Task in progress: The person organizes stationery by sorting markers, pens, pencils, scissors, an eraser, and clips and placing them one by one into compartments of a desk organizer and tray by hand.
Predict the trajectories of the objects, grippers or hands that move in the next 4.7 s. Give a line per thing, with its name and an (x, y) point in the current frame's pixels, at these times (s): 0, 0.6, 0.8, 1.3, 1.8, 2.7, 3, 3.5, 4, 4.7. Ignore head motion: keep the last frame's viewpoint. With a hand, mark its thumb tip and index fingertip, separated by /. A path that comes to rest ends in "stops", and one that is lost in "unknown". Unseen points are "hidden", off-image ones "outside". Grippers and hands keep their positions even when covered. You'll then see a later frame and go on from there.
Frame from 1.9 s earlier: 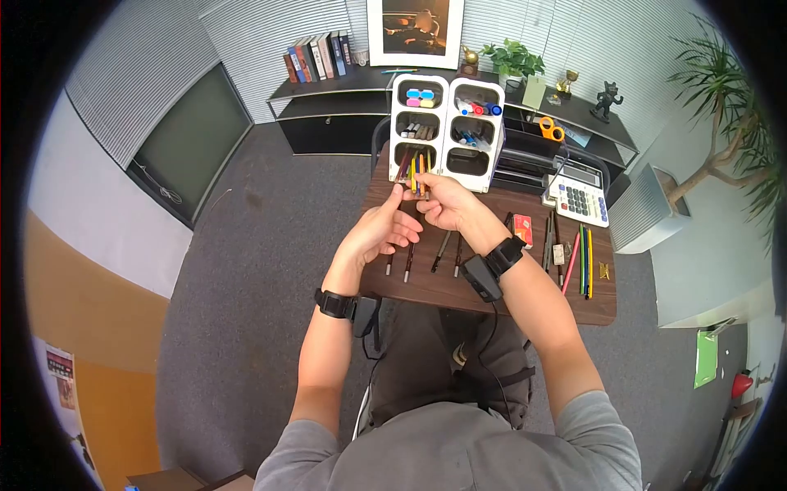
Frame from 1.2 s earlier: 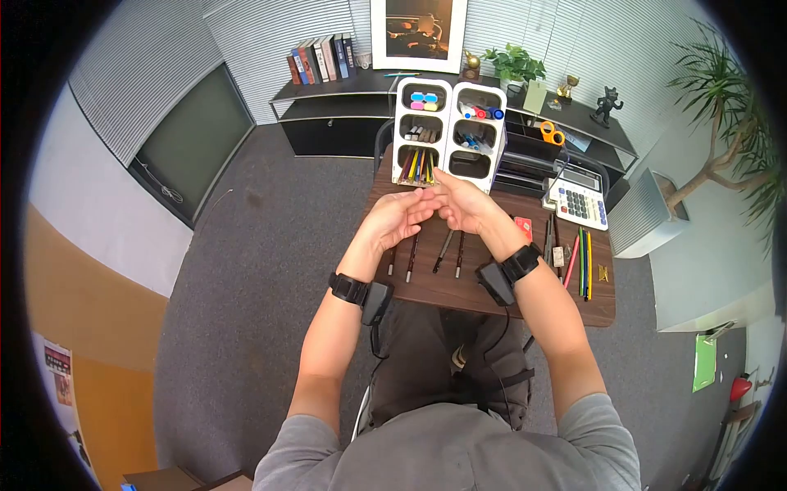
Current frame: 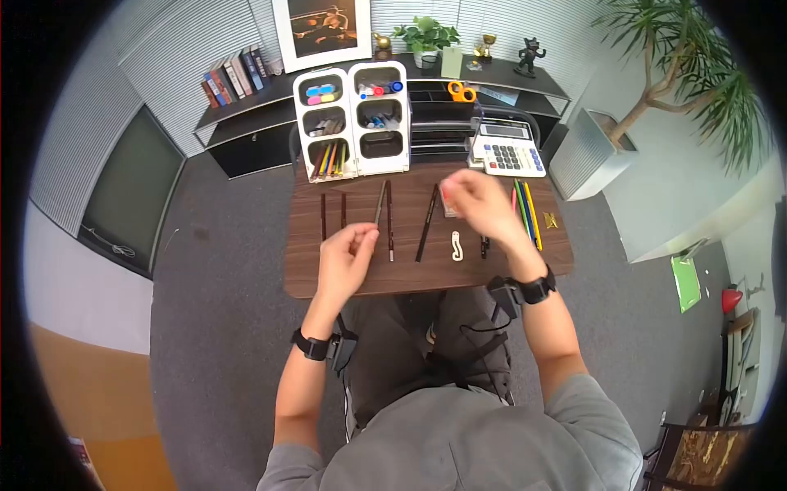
bunch of colored pencils (pink, green, blue, yellow): (526, 211) (526, 211) (526, 211) (520, 216) (521, 218) (525, 218) (526, 213) (468, 193) (403, 229) (355, 189)
left hand: (372, 232)/(373, 226) (390, 249)/(389, 245) (390, 249)/(388, 245) (391, 250)/(389, 247) (390, 250)/(389, 246) (390, 251)/(389, 247) (391, 251)/(389, 247) (424, 238)/(422, 226) (413, 242)/(412, 233) (350, 176)/(365, 195)
right hand: (443, 185)/(443, 190) (529, 227)/(540, 232) (528, 228)/(539, 234) (521, 231)/(531, 235) (515, 226)/(531, 237) (517, 227)/(529, 235) (521, 225)/(532, 230) (463, 228)/(472, 219) (408, 259)/(408, 236) (359, 210)/(361, 224)

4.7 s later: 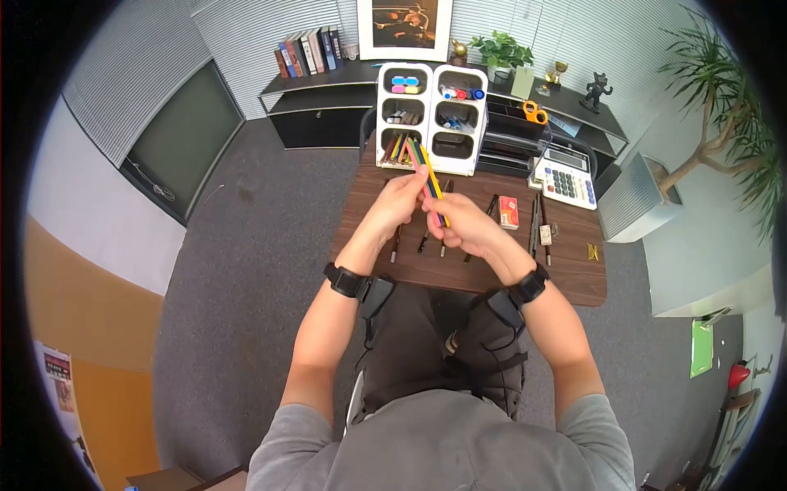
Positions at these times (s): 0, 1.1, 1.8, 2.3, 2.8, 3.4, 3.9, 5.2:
bunch of colored pencils (pink, green, blue, yellow): (427, 179) (410, 151) (416, 156) (410, 149) (403, 149) stops
left hand: (424, 167)/(433, 189) (416, 172)/(417, 173) (400, 163)/(415, 140) (379, 168)/(393, 150) (393, 171)/(386, 149) (391, 167)/(386, 148) (387, 168)/(373, 145) (439, 237)/(439, 233)
right hand: (426, 200)/(425, 214) (420, 160)/(417, 167) (410, 169)/(420, 158) (409, 168)/(420, 151) (406, 172)/(414, 154) (409, 167)/(418, 151) (419, 163)/(428, 152) (549, 253)/(554, 244)

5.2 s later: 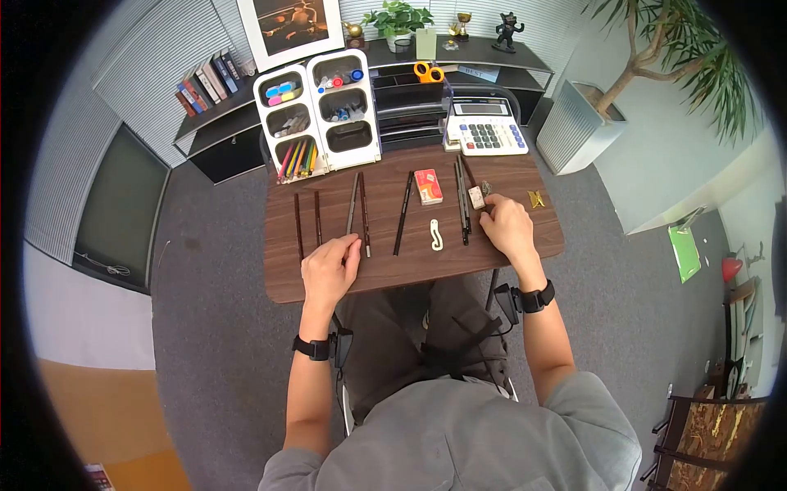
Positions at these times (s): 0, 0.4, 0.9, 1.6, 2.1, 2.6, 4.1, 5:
bunch of dark pencils: (465, 199) (463, 198) (459, 200) (457, 196) (453, 196) (437, 191) (383, 196) (350, 204)
dark brown pencil: (365, 214) (365, 214) (365, 214) (365, 214) (365, 214) (365, 214) (352, 196) hidden
left hand: (355, 240)/(354, 236) (355, 242)/(353, 238) (355, 242)/(354, 237) (355, 242)/(354, 239) (391, 234)/(381, 233) (396, 231)/(382, 234) (360, 234)/(350, 236) (361, 228)/(359, 231)
right hand: (484, 215)/(489, 204) (500, 206)/(502, 194) (481, 209)/(483, 205) (467, 222)/(477, 212) (464, 218)/(480, 219) (449, 214)/(448, 221) (389, 222)/(392, 227) (367, 233)/(366, 236)

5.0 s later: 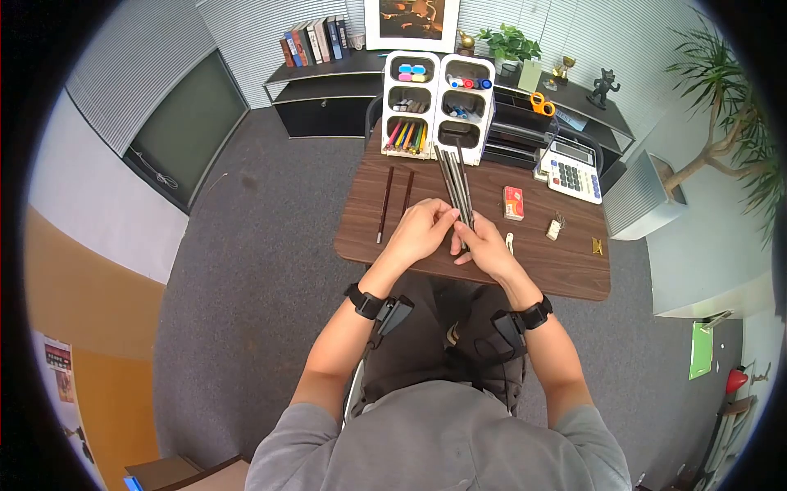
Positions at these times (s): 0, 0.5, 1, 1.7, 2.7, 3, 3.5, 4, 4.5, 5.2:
bunch of dark pencils: (456, 190) (461, 166) (457, 151) (453, 142) stops
pair of dark brown pencils: (396, 204) (396, 204) (396, 204) (396, 204) (448, 192) (474, 187) (471, 155) (465, 146) hidden hidden
left hand: (452, 216)/(447, 219) (439, 211)/(438, 209) (414, 219)/(413, 218) (393, 222)/(369, 222) (447, 216)/(445, 228) (448, 213)/(446, 217) (436, 220)/(433, 223) (438, 224)/(434, 228) (442, 227)/(436, 231) (464, 238)/(455, 238)
right hand: (455, 222)/(452, 225) (455, 170)/(449, 176) (456, 139)/(443, 145) (475, 127)/(451, 141) (444, 234)/(437, 236) (476, 215)/(470, 220) (476, 165)/(469, 171) (475, 147)/(464, 150) (557, 164)/(548, 164) (536, 206)/(542, 212)

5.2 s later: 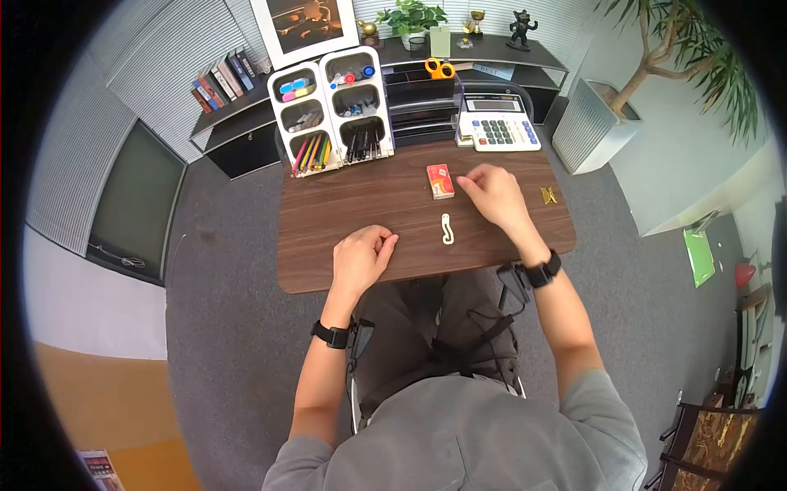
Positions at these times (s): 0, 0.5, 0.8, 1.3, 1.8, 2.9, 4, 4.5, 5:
small red box: (440, 180) (429, 179) (435, 132) (429, 99) stops
white eraser: (490, 195) (490, 195) (490, 195) (490, 195) (490, 195) (423, 117) (402, 106) stops
gold binder clip: (548, 195) (548, 195) (548, 195) (548, 195) (548, 195) (548, 195) (548, 195) (544, 194) (476, 205)
left hand: (393, 237)/(386, 239) (393, 236)/(385, 237) (393, 237)/(385, 237) (393, 237)/(385, 237) (393, 238)/(384, 239) (393, 237)/(384, 236) (394, 236)/(384, 237) (395, 236)/(386, 236) (439, 219)/(439, 230)
right hand: (461, 178)/(471, 181) (434, 184)/(443, 174) (448, 131)/(447, 125) (442, 98)/(441, 93) (450, 83)/(458, 79) (429, 116)/(438, 113) (530, 101)/(537, 103) (542, 199)/(554, 197) (484, 208)/(490, 201)

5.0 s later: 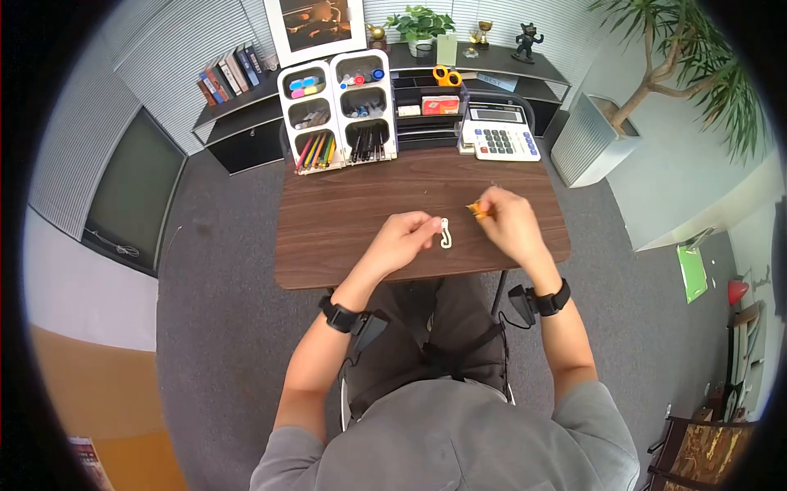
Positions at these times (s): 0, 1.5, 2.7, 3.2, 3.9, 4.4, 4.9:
gold binder clip: (476, 210) (414, 131) (408, 135) stops
metal paper clips: (497, 189) (497, 189) (497, 189) (497, 189) (497, 189) (486, 188) (482, 184)
left hand: (438, 222)/(438, 233) (414, 223)/(405, 223) (415, 226)/(406, 230) (415, 226)/(405, 229) (423, 235)/(414, 224) (446, 239)/(446, 222) (432, 235)/(426, 227)
right hand: (483, 213)/(489, 207) (422, 129)/(422, 129) (417, 134)/(422, 144) (414, 135)/(414, 140) (510, 197)/(516, 184) (490, 192)/(495, 190) (481, 186)/(488, 187)

